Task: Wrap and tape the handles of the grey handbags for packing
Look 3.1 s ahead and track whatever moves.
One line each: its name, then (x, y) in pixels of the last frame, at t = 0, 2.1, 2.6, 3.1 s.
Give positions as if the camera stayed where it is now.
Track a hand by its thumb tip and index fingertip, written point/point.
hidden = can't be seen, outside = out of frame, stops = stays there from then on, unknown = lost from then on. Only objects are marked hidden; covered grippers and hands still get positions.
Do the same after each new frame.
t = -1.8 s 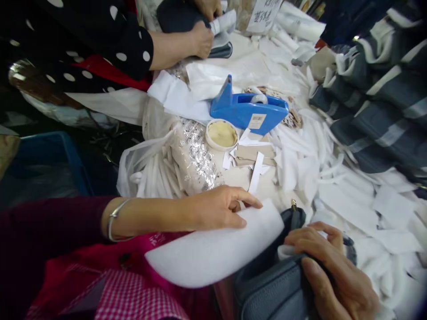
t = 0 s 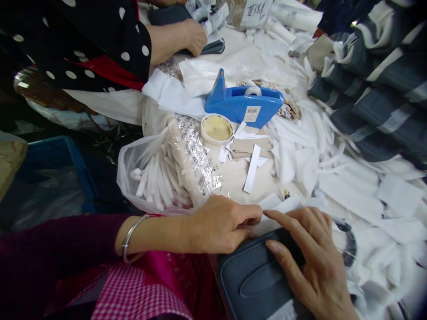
grey handbag with wrapped handles: (274, 280) outside outside (304, 313)
left hand: (252, 233)/(253, 232) (304, 296)/(285, 242) (305, 298)/(300, 248) (327, 265)/(280, 214)
right hand: (270, 238)/(267, 214) outside outside outside

